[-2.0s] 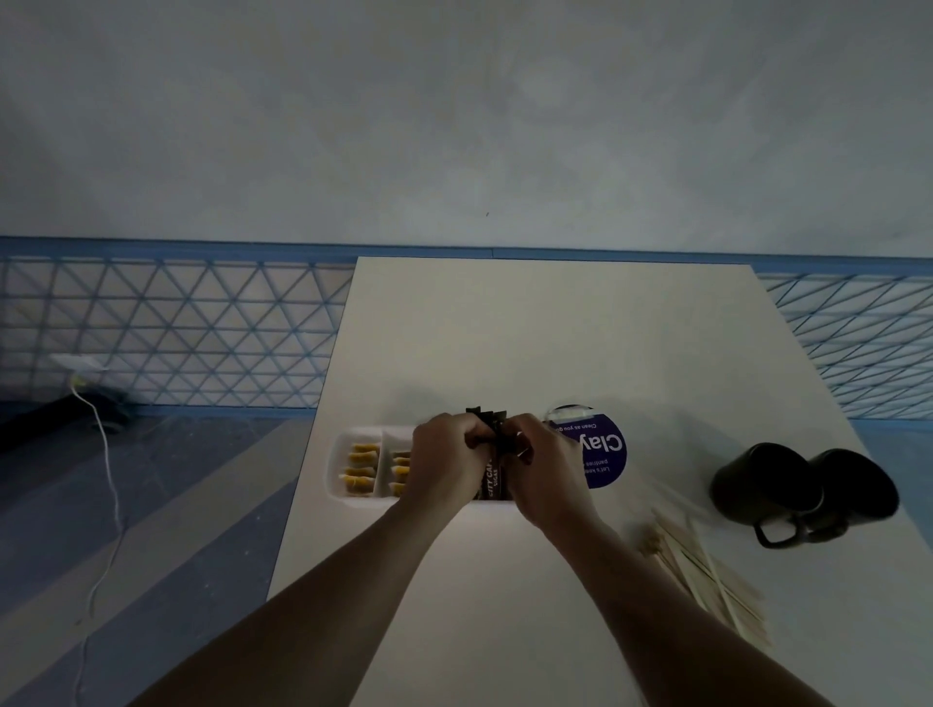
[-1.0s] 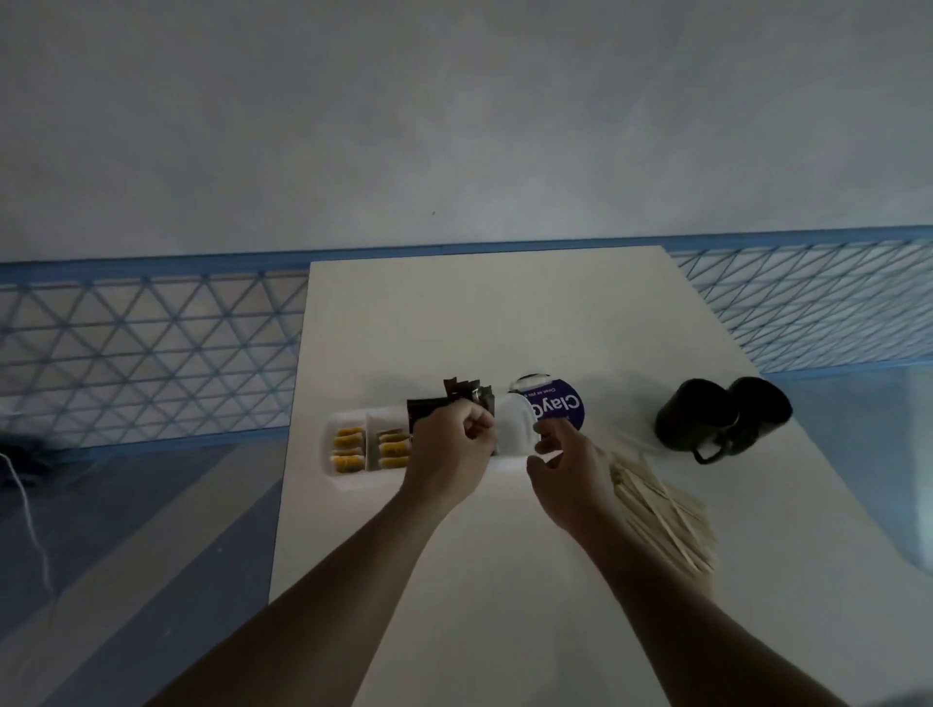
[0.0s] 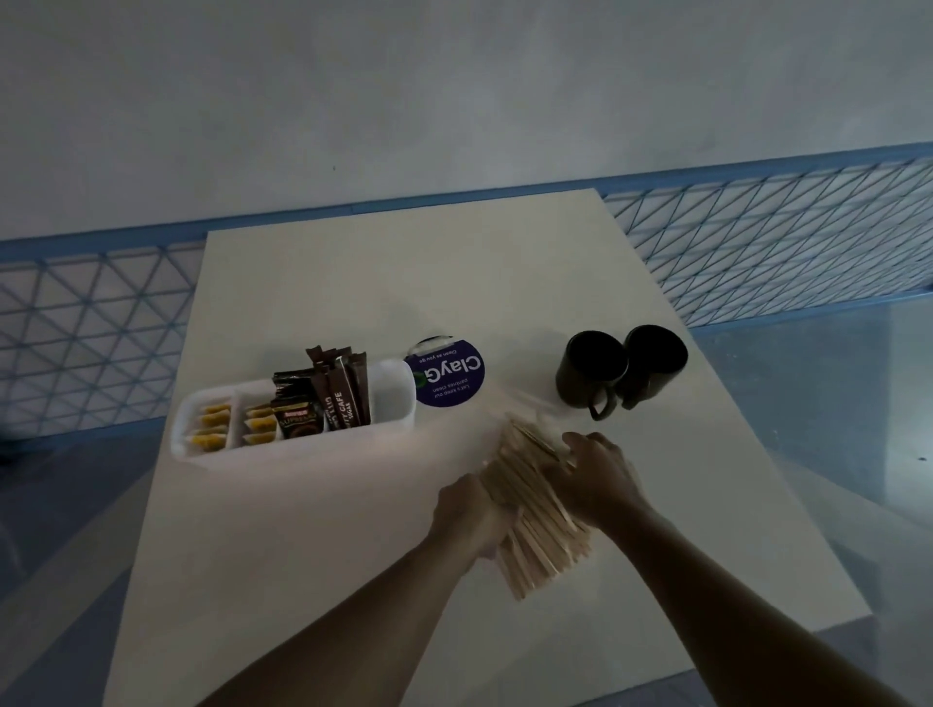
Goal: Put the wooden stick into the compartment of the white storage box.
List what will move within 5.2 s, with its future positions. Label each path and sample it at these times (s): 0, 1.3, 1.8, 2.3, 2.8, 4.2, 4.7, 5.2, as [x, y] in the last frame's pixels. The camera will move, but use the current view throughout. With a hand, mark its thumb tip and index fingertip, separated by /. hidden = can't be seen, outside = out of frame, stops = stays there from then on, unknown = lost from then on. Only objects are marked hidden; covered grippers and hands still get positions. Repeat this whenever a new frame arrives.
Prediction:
bundle of wooden sticks: hidden [482, 489] [464, 478] [421, 379] [356, 335] hidden hidden hidden
bundle of wooden sticks: hidden [551, 465] [558, 443] [475, 363] [410, 326] hidden hidden hidden
left hand: [522, 506]/[498, 501] [480, 466]/[493, 468] [472, 459]/[481, 458] [432, 358]/[437, 352] [359, 316]/[361, 311] [415, 362]/[409, 356] [487, 475]/[478, 474] [496, 483]/[467, 472]
right hand: [545, 458]/[559, 449] [559, 464]/[560, 475] [567, 445]/[559, 454] [472, 379]/[457, 383] [397, 331]/[385, 320] [465, 357]/[459, 341] [543, 451]/[547, 427] [533, 468]/[541, 460]

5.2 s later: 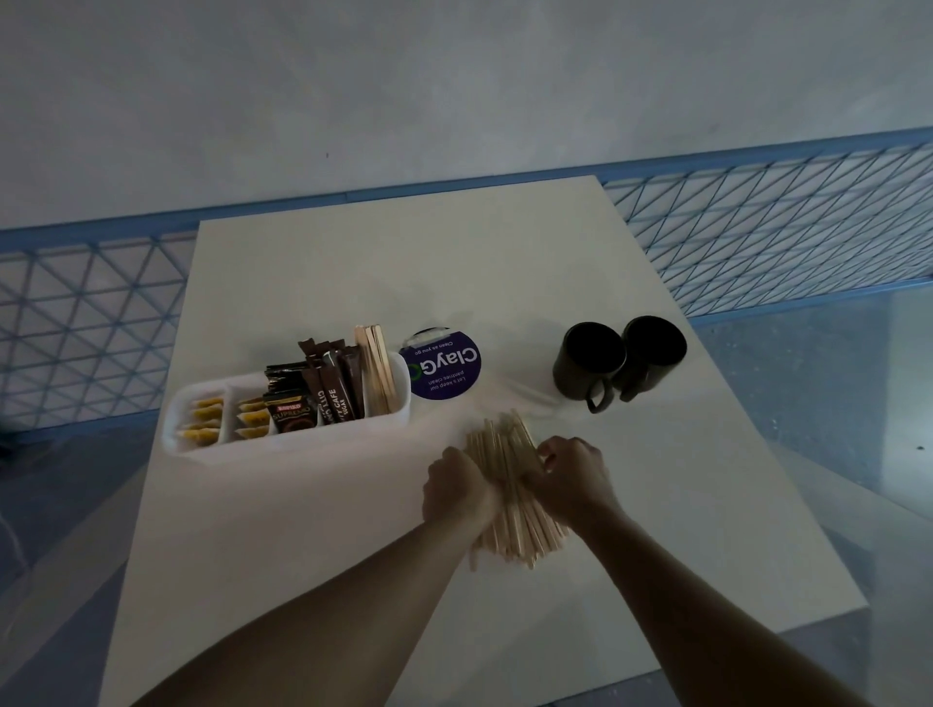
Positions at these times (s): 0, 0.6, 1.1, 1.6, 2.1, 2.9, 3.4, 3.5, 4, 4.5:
bundle of wooden sticks: hidden hidden hidden hidden hidden [465, 444] [448, 375] [373, 336] [360, 342] [362, 356]
bundle of wooden sticks: hidden hidden hidden hidden hidden [546, 424] [508, 369] [428, 328] [400, 325] [395, 346]
left hand: [492, 476]/[462, 464] [475, 469]/[473, 467] [461, 469]/[469, 466] [462, 472]/[470, 467] [472, 461]/[470, 457] [468, 436]/[474, 437] [453, 381]/[464, 362] [379, 342]/[388, 324] [362, 335]/[370, 321] [363, 350]/[371, 350]
right hand: [528, 461]/[537, 453] [545, 458]/[542, 474] [560, 455]/[545, 468] [550, 449]/[550, 446] [543, 454]/[537, 461] [532, 412]/[523, 425] [494, 364]/[475, 360] [420, 331]/[397, 329] [385, 316]/[362, 311] [382, 349]/[362, 347]

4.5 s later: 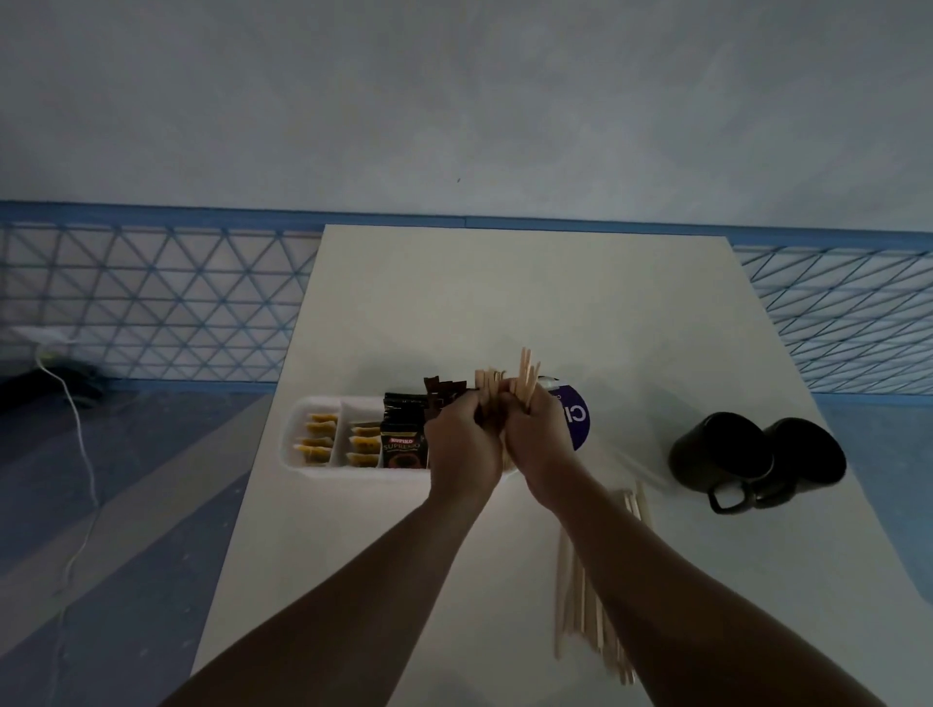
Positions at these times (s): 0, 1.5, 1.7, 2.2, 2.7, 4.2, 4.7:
bundle of wooden sticks: [520, 401] [505, 424] hidden hidden hidden hidden hidden
bundle of wooden sticks: hidden hidden hidden hidden hidden [579, 566] [568, 544]
bundle of wooden sticks: hidden hidden hidden hidden hidden [660, 572] [673, 532]
left hand: [494, 402]/[499, 403] [500, 378]/[508, 375] [496, 376]/[497, 365] [565, 444]/[567, 436] [638, 594]/[580, 530] [578, 545]/[572, 536] [563, 528]/[565, 525]
right hand: [506, 401]/[487, 396] [522, 405]/[508, 408] [526, 409]/[516, 408] [604, 457]/[605, 444] [644, 544]/[663, 539] [666, 557]/[653, 569] [688, 547]/[668, 554]

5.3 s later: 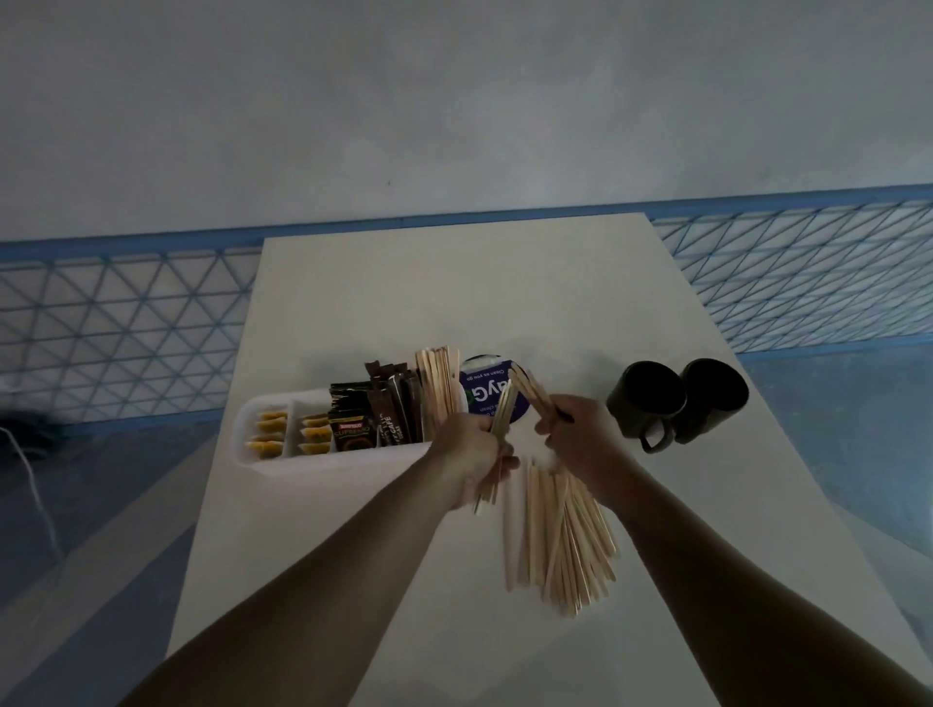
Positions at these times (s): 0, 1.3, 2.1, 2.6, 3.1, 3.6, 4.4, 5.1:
bundle of wooden sticks: [496, 442] [427, 380] hidden hidden hidden hidden hidden hidden
bundle of wooden sticks: [550, 411] [450, 374] hidden hidden hidden hidden hidden hidden
left hand: [499, 446]/[514, 437] [429, 380]/[436, 381] [420, 346]/[417, 315] [417, 355]/[416, 328] [406, 363]/[423, 367] [433, 343]/[435, 327] [548, 514]/[514, 486] [535, 514]/[516, 490]
right hand: [556, 426]/[532, 424] [454, 386]/[435, 378] [459, 371]/[470, 348] [449, 368]/[460, 331] [443, 377]/[424, 364] [474, 386]/[463, 387] [591, 484]/[595, 463] [567, 508]/[577, 497]

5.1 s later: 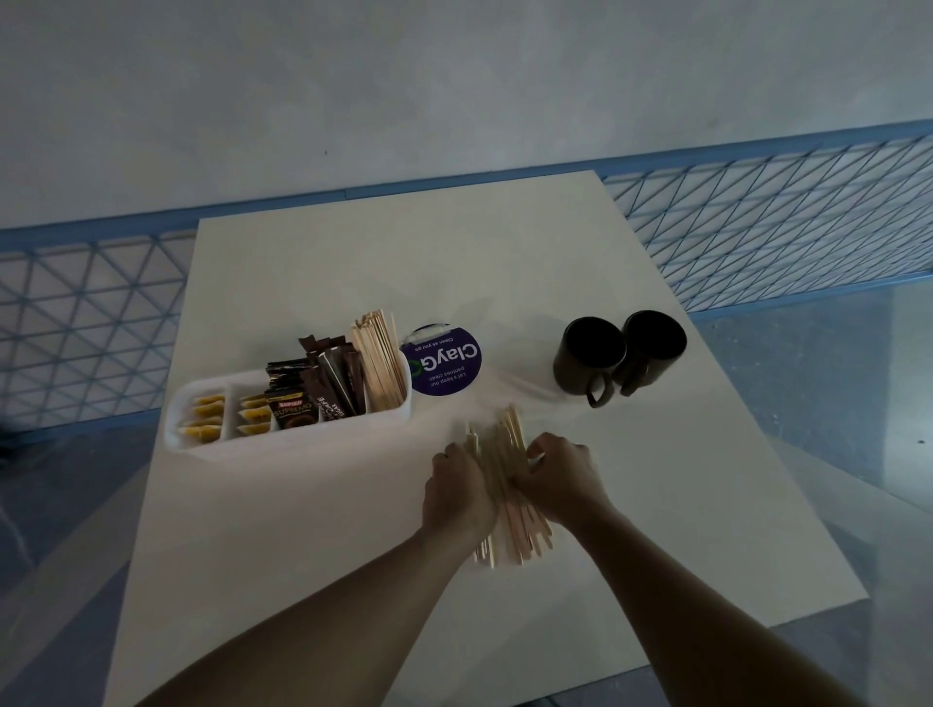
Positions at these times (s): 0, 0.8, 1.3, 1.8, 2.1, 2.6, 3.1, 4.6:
bundle of wooden sticks: hidden [463, 486] [449, 478] [441, 472] [445, 466] [440, 388] [355, 322] [358, 360]
bundle of wooden sticks: hidden [525, 467] [525, 461] [533, 452] [541, 445] [485, 375] [417, 311] [379, 356]
left hand: [484, 476]/[466, 455] [457, 473]/[459, 470] [441, 477]/[455, 472] [442, 474]/[456, 468] [451, 462]/[463, 457] [447, 394]/[457, 376] [360, 321]/[370, 313] [349, 324]/[343, 316]
right hand: [515, 468]/[525, 456] [526, 455]/[525, 463] [523, 454]/[524, 453] [533, 452]/[527, 459] [533, 438]/[519, 447] [487, 379]/[464, 375] [408, 314]/[389, 307] [382, 344]/[375, 312]

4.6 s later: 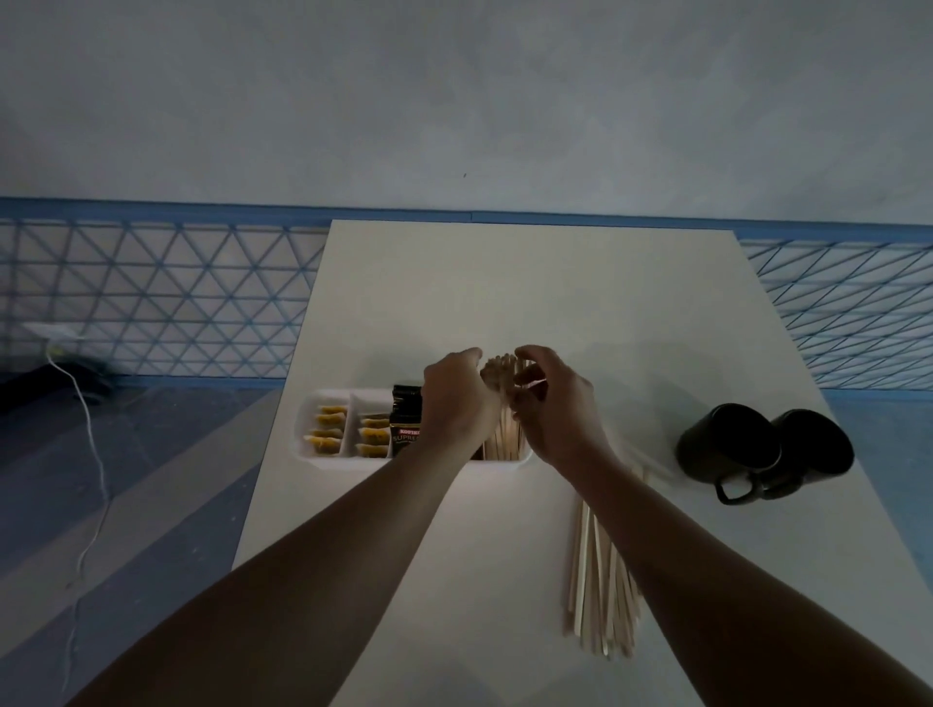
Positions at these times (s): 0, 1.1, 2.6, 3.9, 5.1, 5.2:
bundle of wooden sticks: hidden hidden hidden [564, 538] [512, 377] [505, 374]
bundle of wooden sticks: hidden hidden hidden [663, 539] [565, 376] [554, 369]
left hand: [493, 369]/[483, 357] [505, 373]/[495, 358] [602, 554]/[577, 520] [563, 515]/[563, 519] [520, 374]/[530, 373] [512, 369]/[523, 366]
right hand: [518, 393]/[515, 358] [526, 420]/[512, 395] [622, 540]/[634, 539] [674, 533]/[669, 551] [560, 382]/[539, 368] [552, 374]/[531, 360]

